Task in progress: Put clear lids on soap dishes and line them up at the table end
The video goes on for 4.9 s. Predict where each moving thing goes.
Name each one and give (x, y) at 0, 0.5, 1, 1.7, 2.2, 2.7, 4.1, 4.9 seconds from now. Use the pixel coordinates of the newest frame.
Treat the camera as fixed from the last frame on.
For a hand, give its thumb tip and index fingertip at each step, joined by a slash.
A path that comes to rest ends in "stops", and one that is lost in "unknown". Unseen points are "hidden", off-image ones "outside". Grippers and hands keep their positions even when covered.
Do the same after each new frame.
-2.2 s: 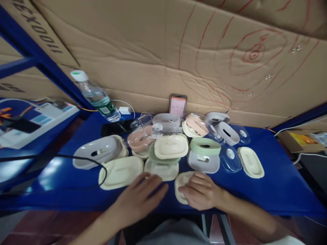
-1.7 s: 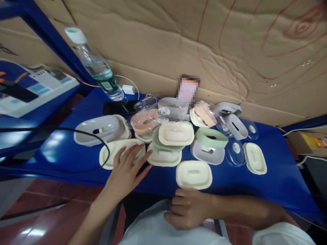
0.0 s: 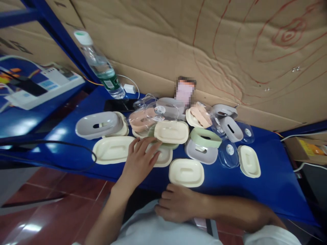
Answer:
cream soap dish base: (186, 173) (186, 173) (186, 173) (184, 170) (185, 168) (191, 166) (188, 174) (190, 169)
gray slotted soap dish insert: (201, 151) (201, 151) (201, 151) (194, 161) (186, 169) (190, 169) (190, 177) (191, 174)
left hand: (157, 151)/(162, 144) (156, 153)/(161, 146) (174, 192)/(179, 187) (176, 182)/(181, 175) (174, 183)/(180, 177) (174, 184)/(181, 180) (176, 189)/(180, 186) (175, 185)/(182, 184)
right hand: (158, 213)/(161, 208) (159, 210)/(162, 208) (201, 176)/(196, 174) (197, 176)/(194, 171) (188, 186)/(184, 181) (207, 173)/(200, 163) (202, 170)/(195, 159) (203, 170)/(195, 161)

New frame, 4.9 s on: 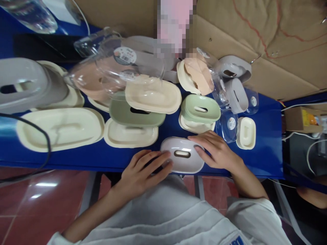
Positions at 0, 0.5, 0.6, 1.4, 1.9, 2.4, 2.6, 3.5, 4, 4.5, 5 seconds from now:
cream soap dish base: (182, 154) (181, 153) (181, 153) (184, 154) (188, 152) (190, 157) (187, 158) (184, 150) (178, 153) hidden hidden
gray slotted soap dish insert: (182, 155) (181, 154) (181, 154) (184, 155) (187, 154) (189, 159) (186, 160) (185, 150) (178, 154) (172, 161) (166, 164)
clear plastic lid: (228, 126) (228, 126) (228, 126) (228, 126) (228, 126) (228, 126) (228, 126) (228, 126) (232, 126) (176, 156) (166, 162)
left hand: (162, 166)/(171, 165) (163, 164)/(171, 162) (163, 164)/(171, 163) (165, 168)/(172, 164) (170, 164)/(177, 162) (175, 164)/(180, 151) (175, 152)/(180, 141) (169, 144)/(179, 136) (163, 165)/(170, 157) (160, 171)/(159, 155) (158, 171)/(160, 147)
right hand: (196, 149)/(188, 140) (195, 147)/(186, 138) (196, 146)/(186, 138) (190, 148)/(185, 138) (195, 144)/(188, 139) (190, 148)/(187, 143) (188, 152)/(185, 146) (217, 132)/(215, 128) (223, 131)/(235, 120) (177, 169)/(179, 148) (168, 178)/(157, 169)

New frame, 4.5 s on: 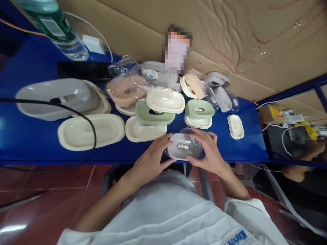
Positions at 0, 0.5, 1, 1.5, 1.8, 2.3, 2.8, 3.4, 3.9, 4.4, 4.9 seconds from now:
gray slotted soap dish insert: (183, 148) (180, 150) (181, 149) (189, 148) (255, 121) (247, 122) stops
clear plastic lid: (186, 144) (180, 148) (180, 147) (188, 146) (256, 119) (248, 120) stops
cream soap dish base: (198, 121) (198, 121) (198, 121) (198, 121) (198, 121) (198, 121) (179, 141) (177, 140) (177, 138) (181, 137) (181, 137)
green slotted soap dish insert: (199, 109) (199, 109) (199, 109) (199, 109) (199, 109) (199, 109) (199, 109) (186, 131) (179, 136) (181, 137) (183, 137)
left hand: (173, 159)/(173, 144) (172, 159)/(175, 136) (173, 160)/(176, 138) (173, 159)/(177, 140) (171, 158)/(176, 146) (172, 157)/(176, 150) (172, 155)/(178, 149) (170, 151)/(175, 137) (172, 150)/(174, 140) (141, 144)/(142, 137) (145, 133)/(132, 114)
right hand: (187, 155)/(188, 137) (181, 163)/(173, 155) (181, 161)/(173, 153) (191, 159)/(192, 139) (244, 124)/(263, 116) (243, 121)/(246, 115) (190, 146)/(182, 142) (190, 143)/(184, 137) (182, 150)/(175, 142) (186, 149)/(181, 141) (193, 132)/(189, 132)

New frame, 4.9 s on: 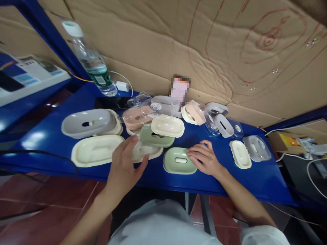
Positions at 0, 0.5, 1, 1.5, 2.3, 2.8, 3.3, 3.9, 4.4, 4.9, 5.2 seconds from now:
green slotted soap dish insert: (180, 161) (180, 159) (182, 160) (183, 160) (182, 159) (182, 159) (182, 159) (180, 156) (222, 179) (270, 180) (267, 169)
clear plastic lid: (161, 108) (161, 108) (164, 109) (178, 145) (183, 156) (182, 157) (182, 157) (181, 154) (225, 178) (273, 180) (270, 169)
left hand: (145, 154)/(136, 137) (148, 129)/(141, 103) (154, 120)/(153, 108) (164, 156)/(174, 152) (171, 171)/(174, 165) (171, 173)/(173, 166) (172, 172)/(174, 162) (172, 170)/(174, 157) (132, 167)/(140, 159) (134, 173)/(142, 164) (135, 172)/(142, 163)
right hand: (190, 156)/(186, 155) (189, 157)/(186, 156) (194, 157)/(190, 157) (187, 172)/(193, 148) (188, 178)/(185, 154) (188, 176)/(183, 155) (187, 173)/(182, 154) (185, 170)/(182, 149) (222, 194)/(231, 176) (264, 186)/(280, 179) (261, 174)/(275, 168)

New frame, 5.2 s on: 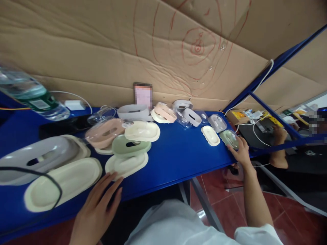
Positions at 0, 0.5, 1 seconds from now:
green slotted soap dish insert: (230, 140) (224, 135) (222, 134)
clear plastic lid: (231, 139) (224, 133) (222, 133)
cream soap dish base: (127, 163) (127, 163) (141, 172)
cream soap dish base: (210, 135) (210, 135) (196, 143)
left hand: (120, 189)/(124, 176) (122, 187)/(124, 174) (130, 190)/(134, 185)
right hand: (228, 145)/(235, 137) (221, 138)/(224, 131) (200, 155)/(196, 151)

